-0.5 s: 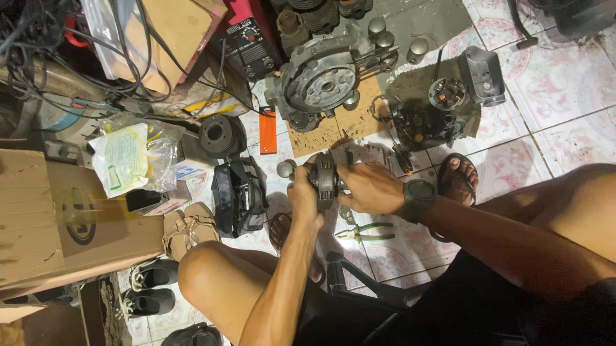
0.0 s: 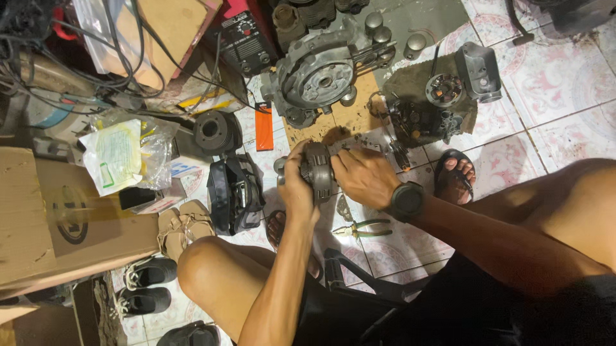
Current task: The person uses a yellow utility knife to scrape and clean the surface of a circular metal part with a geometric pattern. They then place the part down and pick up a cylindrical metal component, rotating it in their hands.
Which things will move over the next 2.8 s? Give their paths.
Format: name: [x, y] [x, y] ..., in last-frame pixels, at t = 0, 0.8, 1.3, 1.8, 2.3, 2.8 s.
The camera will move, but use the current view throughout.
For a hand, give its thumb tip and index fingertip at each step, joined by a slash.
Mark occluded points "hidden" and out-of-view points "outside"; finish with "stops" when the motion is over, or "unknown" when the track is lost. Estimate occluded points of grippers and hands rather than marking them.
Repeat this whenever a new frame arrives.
round metal clutch assembly with shaft: [317, 172] [310, 190] [305, 185] [306, 186] [309, 186] [318, 214]
left hand: [300, 161]/[309, 154] [295, 177]/[316, 156] [289, 172]/[310, 155] [292, 163]/[314, 150] [292, 161]/[314, 155] [303, 196]/[333, 181]
right hand: [340, 178]/[342, 175] [328, 200]/[322, 204] [322, 202]/[320, 192] [331, 207]/[328, 185] [326, 210]/[326, 191] [338, 234]/[343, 241]

